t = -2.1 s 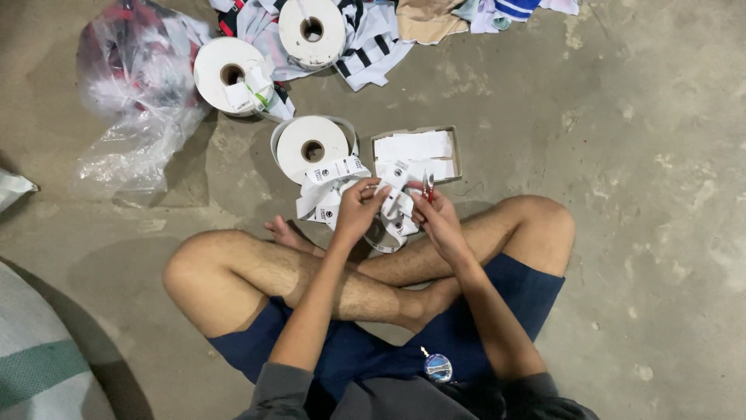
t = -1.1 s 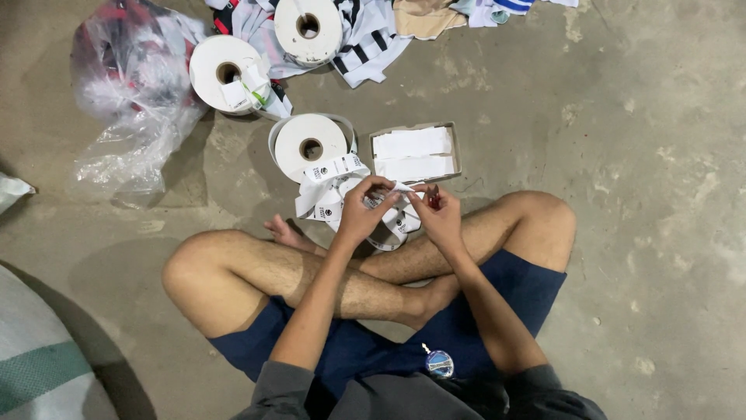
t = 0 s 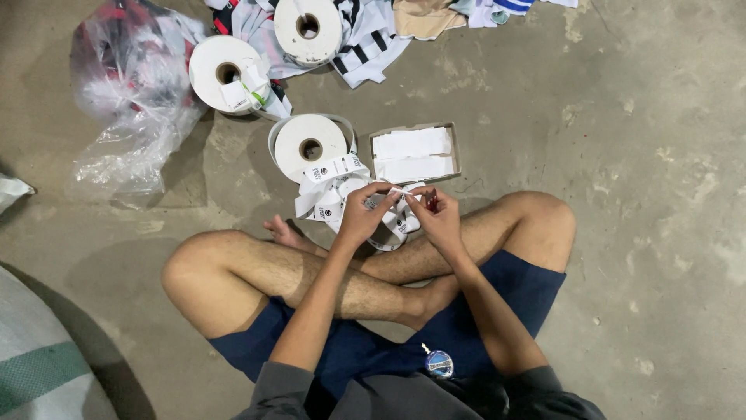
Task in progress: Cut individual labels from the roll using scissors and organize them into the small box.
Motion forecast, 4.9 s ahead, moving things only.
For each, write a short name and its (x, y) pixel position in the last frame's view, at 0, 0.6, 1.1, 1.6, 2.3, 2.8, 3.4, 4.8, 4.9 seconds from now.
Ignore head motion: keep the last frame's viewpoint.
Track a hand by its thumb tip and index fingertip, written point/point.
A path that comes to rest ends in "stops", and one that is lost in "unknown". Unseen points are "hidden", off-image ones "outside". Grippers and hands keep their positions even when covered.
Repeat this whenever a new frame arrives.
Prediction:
red-handled snips: (431, 202) (432, 203) (432, 204) (434, 204) (433, 204) (426, 189) (408, 193) stops
left hand: (395, 194)/(397, 187) (396, 194)/(398, 185) (396, 194)/(398, 190) (397, 193)/(399, 189) (398, 193)/(398, 190) (380, 182)/(384, 179) (374, 178)/(377, 176) (396, 194)/(395, 187) (396, 195)/(395, 187)

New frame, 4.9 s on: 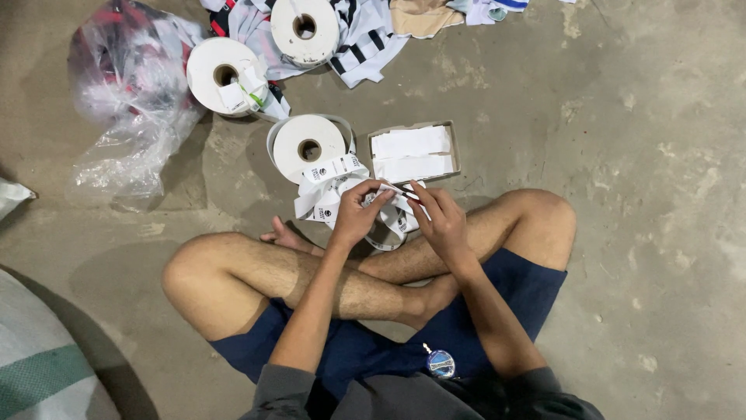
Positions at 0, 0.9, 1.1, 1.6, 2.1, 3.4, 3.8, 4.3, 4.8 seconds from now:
red-handled snips: (409, 195) (409, 193) (409, 193) (418, 193) (431, 195) (401, 195) (404, 195) stops
left hand: (394, 194)/(394, 186) (391, 193)/(391, 187) (389, 192)/(388, 187) (382, 185)/(378, 181) (401, 198)/(403, 198) (368, 174)/(364, 173) (374, 175)/(369, 174) (385, 183)/(379, 178) (388, 186)/(380, 180)

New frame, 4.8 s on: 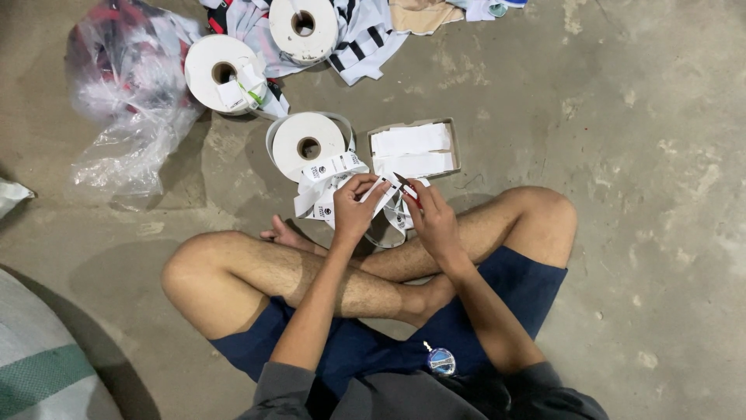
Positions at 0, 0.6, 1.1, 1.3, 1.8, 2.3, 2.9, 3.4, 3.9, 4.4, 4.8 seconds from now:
red-handled snips: (408, 189) (408, 189) (407, 188) (407, 189) (406, 188) (407, 190) (407, 190) (408, 191) (417, 188) (421, 193) (425, 199)
left hand: (388, 184)/(380, 177) (387, 182)/(379, 177) (387, 183)/(379, 177) (387, 182)/(380, 177) (389, 184)/(381, 178) (388, 184)/(381, 177) (388, 184)/(381, 178) (380, 180)/(374, 174) (381, 180)/(377, 174) (395, 192)/(403, 190) (399, 196)/(405, 197)

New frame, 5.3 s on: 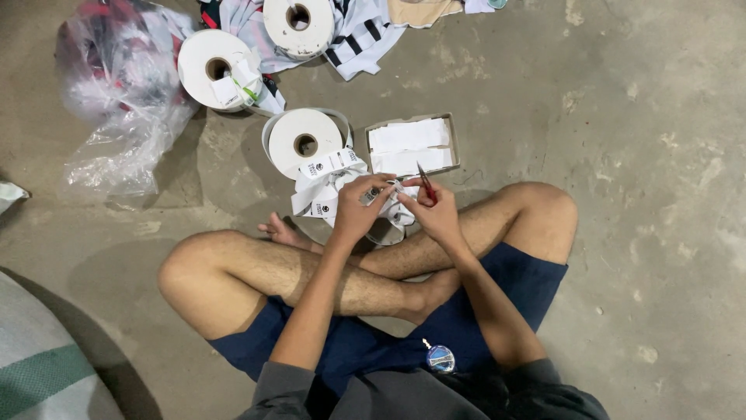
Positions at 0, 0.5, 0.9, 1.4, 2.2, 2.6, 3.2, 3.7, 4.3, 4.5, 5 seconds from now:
red-handled snips: (427, 186) (427, 188) (430, 194) (445, 189) (433, 184) (450, 179) (435, 174) (433, 129) (468, 170) (464, 172) (456, 177)
loose strip of printed labels: (374, 197) (378, 201) (380, 203) (378, 202) (376, 201) (370, 198) (342, 196) (342, 196) (371, 203) (375, 200) (378, 200)
cut white label piece: hidden hidden hidden hidden (388, 197) (384, 189) (392, 177) (412, 142) (416, 140) hidden hidden
left hand: (395, 189)/(393, 188) (383, 180)/(386, 186) (396, 197)/(391, 191) (394, 192)/(391, 193) (396, 196)/(393, 185) (391, 194)/(392, 183) (377, 186)/(386, 165) (407, 217)/(401, 191) (400, 203)/(414, 192) (400, 194)/(411, 187) (407, 195)/(400, 194)
right hand: (398, 197)/(404, 184) (406, 193)/(407, 187) (410, 193)/(409, 187) (426, 184)/(426, 180) (407, 189)/(408, 182) (438, 173)/(422, 173) (427, 174)/(408, 176) (437, 138)/(434, 139) (459, 168)/(436, 183) (437, 172)/(452, 191) (422, 186)/(449, 199)

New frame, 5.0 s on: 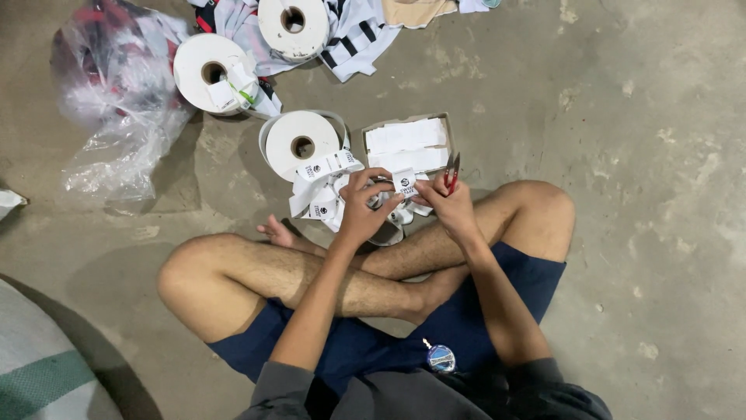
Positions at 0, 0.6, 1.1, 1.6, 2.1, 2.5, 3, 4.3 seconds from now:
red-handled snips: (451, 175) (440, 178) (437, 178) (444, 183) (445, 186) (443, 208) (442, 219) (436, 218)
loose strip of printed labels: (373, 199) (373, 199) (371, 195) (370, 198) (371, 195) (365, 176) (359, 181) (355, 188)
left hand: (403, 194)/(395, 193) (393, 189)/(390, 178) (388, 186)/(372, 156) (394, 188)/(390, 183) (401, 195)/(394, 184) (399, 218)/(393, 212) (395, 220)/(392, 217) (388, 218)/(387, 215)
right hand: (417, 185)/(444, 197) (403, 193)/(436, 199) (404, 186)/(432, 196) (409, 187)/(435, 197) (403, 194)/(439, 207) (398, 214)/(426, 231) (400, 219)/(428, 240) (396, 219)/(425, 239)

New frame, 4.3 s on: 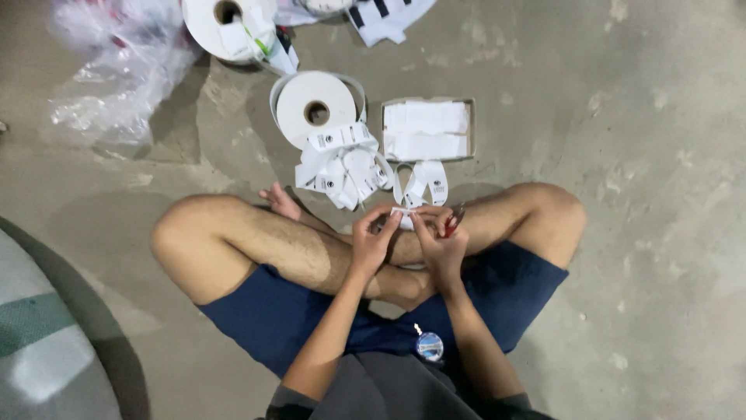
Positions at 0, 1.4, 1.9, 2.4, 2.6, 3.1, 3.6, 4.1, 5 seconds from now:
red-handled snips: (453, 219) (449, 217) (450, 218) (453, 216) (453, 214) (433, 199) (431, 209) (445, 199) (432, 193)
left hand: (402, 212)/(401, 207) (403, 206)/(404, 205) (405, 207)/(405, 203) (403, 206)/(404, 203) (405, 210)/(407, 208) (372, 193)/(376, 192) (382, 196)/(383, 191) (396, 185)/(396, 184) (394, 180)/(393, 175)
right hand: (410, 214)/(439, 240) (410, 208)/(439, 231) (412, 208)/(440, 230) (412, 210)/(441, 232) (415, 212)/(444, 233) (439, 205)/(424, 216) (420, 214)/(423, 195) (436, 199)/(435, 181) (426, 201)/(433, 186)

